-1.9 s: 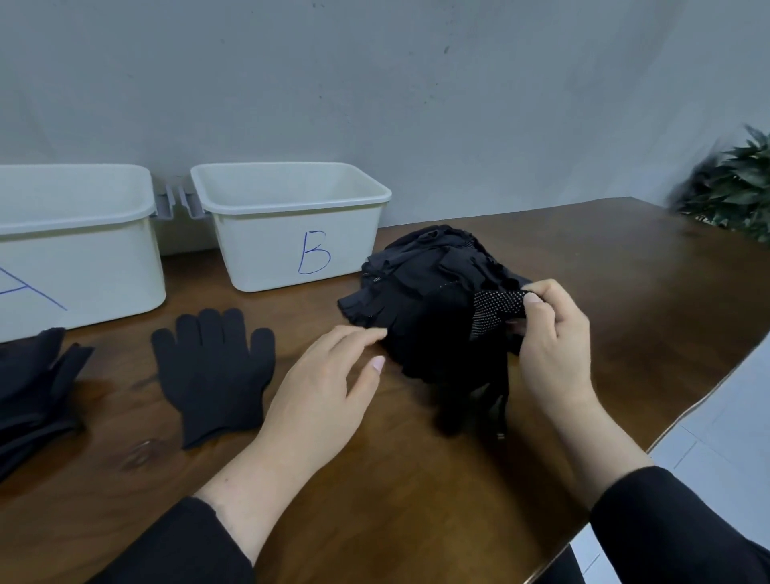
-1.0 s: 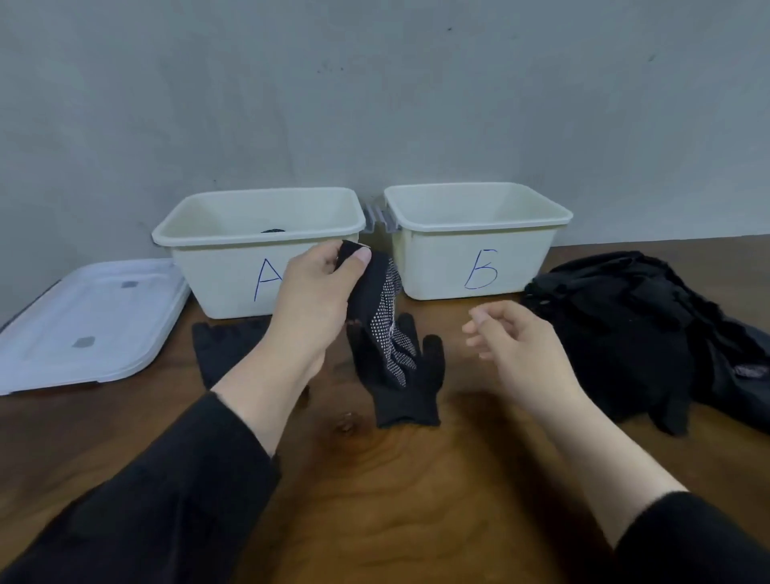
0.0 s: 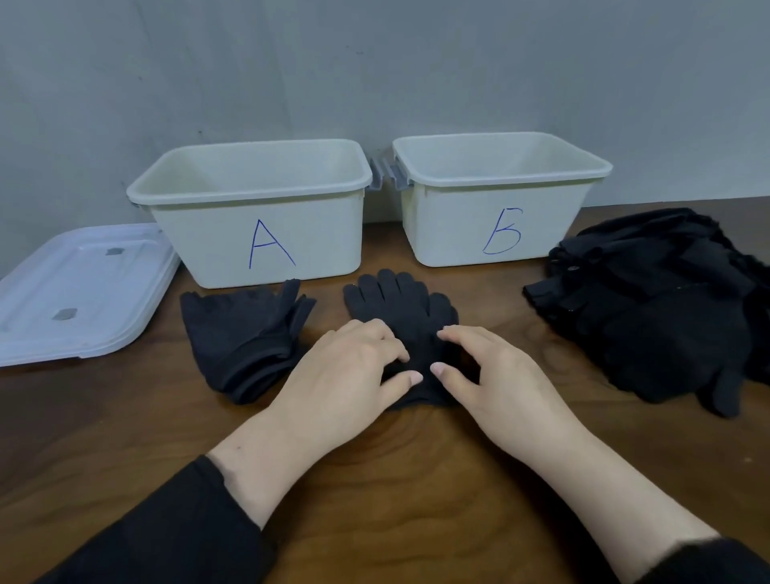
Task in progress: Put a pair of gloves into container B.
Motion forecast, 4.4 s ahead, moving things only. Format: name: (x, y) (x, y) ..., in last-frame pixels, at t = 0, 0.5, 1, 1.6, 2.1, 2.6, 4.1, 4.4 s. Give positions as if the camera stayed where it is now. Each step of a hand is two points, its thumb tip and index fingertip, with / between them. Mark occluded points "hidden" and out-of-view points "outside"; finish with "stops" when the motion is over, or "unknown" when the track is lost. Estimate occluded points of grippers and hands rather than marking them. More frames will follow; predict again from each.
black dotted-palm glove: (407, 328) (385, 331) (389, 332) (390, 342) (351, 343) (347, 340) (394, 358) (394, 358)
black dotted-palm glove: hidden hidden hidden hidden hidden hidden (709, 279) (641, 315)
left hand: (423, 366)/(413, 348) (412, 378)/(410, 354) (416, 381)/(414, 381) (382, 327)/(379, 301) (337, 324)/(347, 308) (354, 335)/(351, 344) (549, 319)/(556, 307) (598, 327)/(596, 313)
right hand: (436, 361)/(436, 324) (427, 356)/(428, 323) (462, 343)/(451, 324) (424, 365)/(425, 335) (385, 363)/(387, 333) (383, 360)/(379, 342) (715, 203)/(704, 209) (626, 205)/(620, 217)

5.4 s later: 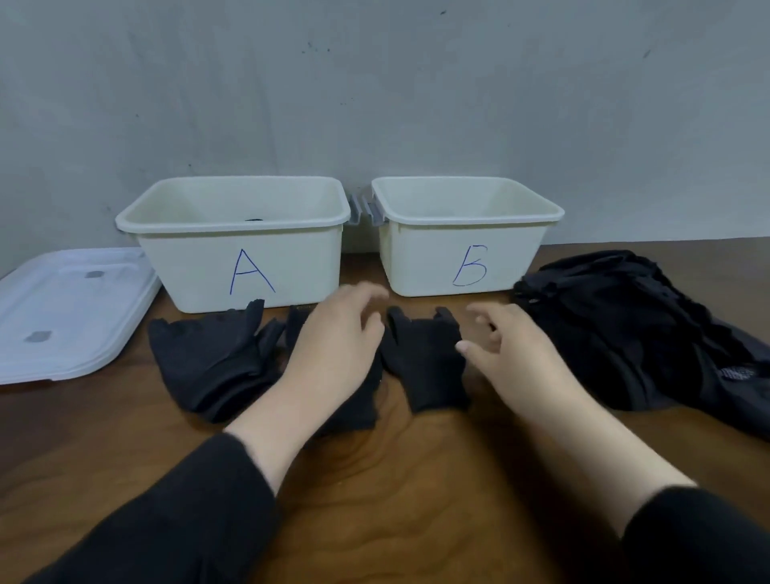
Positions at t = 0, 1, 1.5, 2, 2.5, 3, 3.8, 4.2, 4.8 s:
black dotted-palm glove: (354, 397) (354, 397) (354, 397) (354, 397) (360, 375) (447, 325) (433, 303) (442, 344) (459, 357)
black dotted-palm glove: (428, 358) (461, 232) (447, 343) (448, 353) (442, 374) (442, 374) (442, 374) (442, 374) (452, 410)
left hand: (375, 312)/(388, 285) (359, 333)/(372, 323) (351, 333)/(362, 326) (368, 421)/(360, 408) (346, 343)/(351, 355) (404, 320)/(424, 308) (381, 342)/(393, 329) (427, 383)/(417, 338) (421, 369)/(434, 367)
right hand: (457, 344)/(465, 306) (489, 181)/(482, 182) (435, 374)/(425, 359) (427, 390)/(412, 372) (436, 372)/(421, 360) (471, 315)/(450, 304) (467, 328)/(453, 320) (457, 390)/(450, 377) (474, 429)/(459, 402)

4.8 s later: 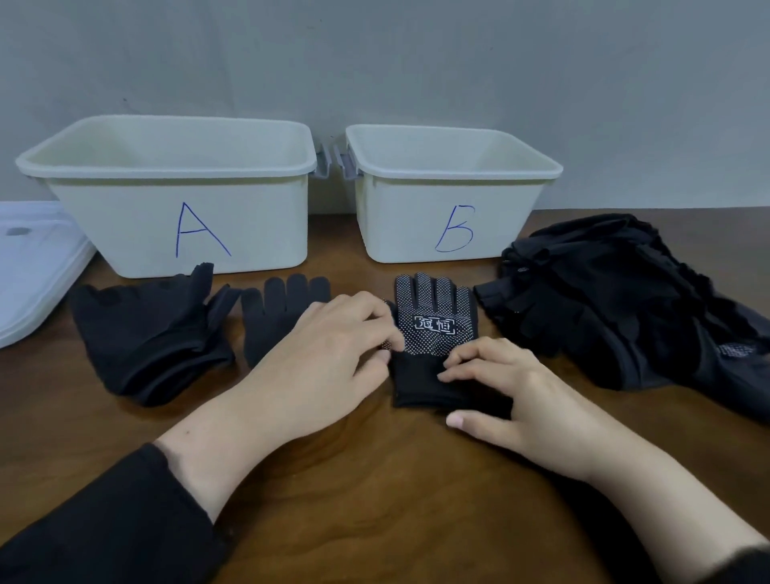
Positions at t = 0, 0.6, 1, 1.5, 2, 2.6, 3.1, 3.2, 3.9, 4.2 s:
black dotted-palm glove: (433, 336) (435, 333) (432, 324) (429, 327) (432, 325) (432, 340) (436, 334) (437, 334) (421, 305) (412, 284)
black dotted-palm glove: (425, 397) (434, 368) (433, 341) (423, 350) (429, 343) (424, 334) (423, 325) (423, 325) (392, 293) (373, 271)
left hand: (392, 347)/(408, 343) (415, 367)/(422, 373) (414, 341)/(420, 314) (395, 358)/(416, 349) (412, 355)/(423, 328) (387, 319)/(394, 290) (398, 342)/(408, 324) (397, 342)/(406, 331) (369, 255)/(383, 260) (353, 234)/(371, 232)
right hand: (451, 415)/(435, 382) (441, 399)/(443, 384) (446, 356)/(448, 318) (441, 373)/(434, 349) (449, 354)/(439, 339) (446, 321)/(443, 317) (416, 313)/(412, 297) (410, 326)/(399, 307) (406, 282)/(397, 266) (388, 261)/(373, 272)

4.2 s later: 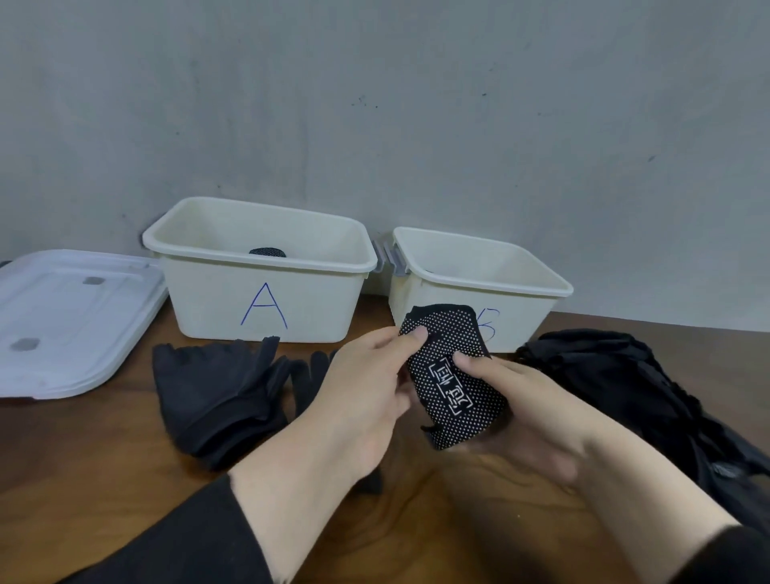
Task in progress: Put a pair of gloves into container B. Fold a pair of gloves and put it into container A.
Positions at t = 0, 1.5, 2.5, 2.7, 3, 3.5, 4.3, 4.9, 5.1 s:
black dotted-palm glove: (451, 376) (242, 252) (224, 236) stops
black dotted-palm glove: (451, 376) (207, 233) hidden hidden hidden hidden hidden hidden hidden
black dotted-palm glove: hidden hidden hidden hidden hidden (600, 426) (627, 349) (494, 332) (450, 372)
left hand: (422, 335)/(433, 333) (168, 224)/(175, 212) (452, 381)/(460, 386) (476, 387)/(487, 385) (479, 398)/(491, 390) (487, 396)/(493, 388) (509, 388)/(514, 360) (392, 400)/(398, 387) (356, 398)/(358, 389)
right hand: (450, 362)/(429, 366) (221, 223)/(240, 238) (449, 430)/(435, 415) (493, 413)/(477, 407) (517, 405)/(504, 402) (634, 429)/(602, 389) (661, 278)/(651, 285) (517, 304)/(513, 305) (471, 315)/(466, 322)

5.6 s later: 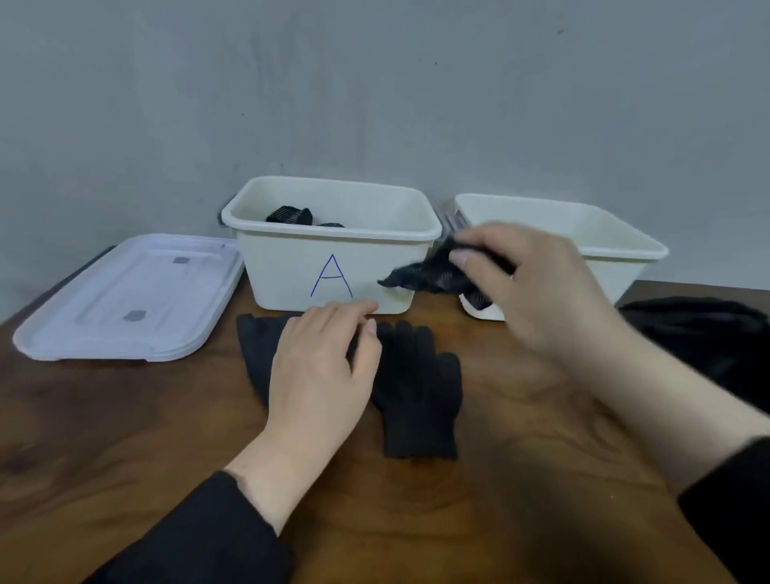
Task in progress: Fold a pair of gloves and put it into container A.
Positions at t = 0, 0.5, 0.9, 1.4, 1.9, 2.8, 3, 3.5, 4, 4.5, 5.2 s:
black dotted-palm glove: (439, 275) (425, 377) (421, 378) (415, 380) (423, 379) (429, 388) stops
black dotted-palm glove: hidden hidden hidden hidden hidden hidden (764, 328) outside (738, 402) (623, 346) (563, 399)
left hand: (368, 322)/(372, 308) (399, 361)/(412, 348) (392, 377)/(391, 376) (378, 368)/(377, 373) (397, 379)/(397, 364) (584, 386)/(586, 376) (588, 383)/(590, 372) (604, 378)/(609, 359) (626, 383)/(629, 371) (499, 358)/(500, 355) (452, 439)/(446, 426)
right hand: (458, 254)/(443, 253) (432, 430)/(415, 404) (430, 436)/(417, 407) (434, 435)/(416, 412) (447, 419)/(427, 401) (724, 350)/(718, 332) (751, 328)/(766, 314) outside (745, 308)/(704, 319) (631, 265)/(622, 281) (528, 451)/(507, 422)

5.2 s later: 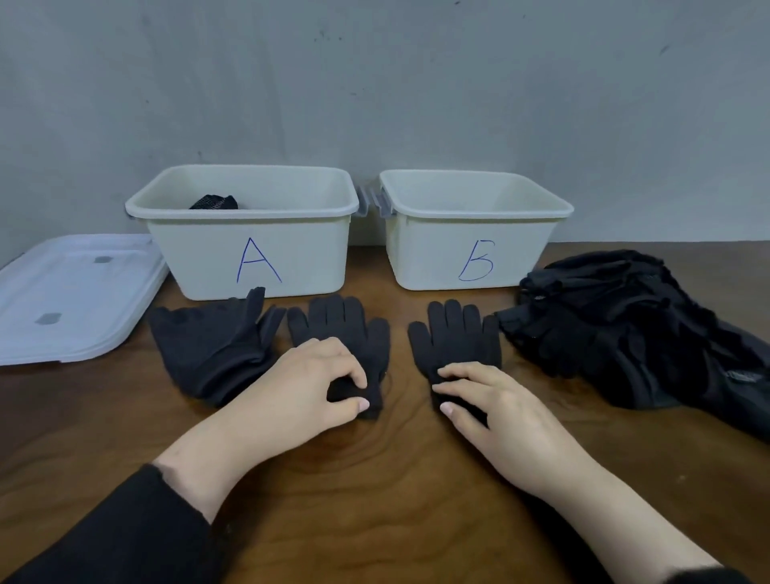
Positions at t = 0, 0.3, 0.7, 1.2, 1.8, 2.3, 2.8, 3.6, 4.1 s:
black dotted-palm glove: (346, 337) (345, 338) (408, 303) (483, 296) (450, 324) (455, 352) (463, 356) (460, 351) (455, 350)
black dotted-palm glove: (457, 347) (453, 350) (445, 369) (445, 369) (445, 369) (445, 369) (485, 386) (476, 346) (463, 345)
left hand: (372, 400)/(368, 388) (369, 390)/(363, 396) (400, 290)/(411, 296) (376, 309)/(388, 305) (377, 312)/(389, 311) (437, 373)/(430, 361) (463, 414)/(460, 381) (446, 367)/(452, 328) (434, 373)/(453, 348)
right hand: (443, 401)/(427, 379) (439, 399)/(423, 388) (463, 330)/(433, 320) (502, 256)/(484, 262) (474, 360)/(457, 346) (463, 406)/(450, 396) (481, 422)/(469, 401) (476, 373)/(478, 341) (468, 395)/(455, 359)

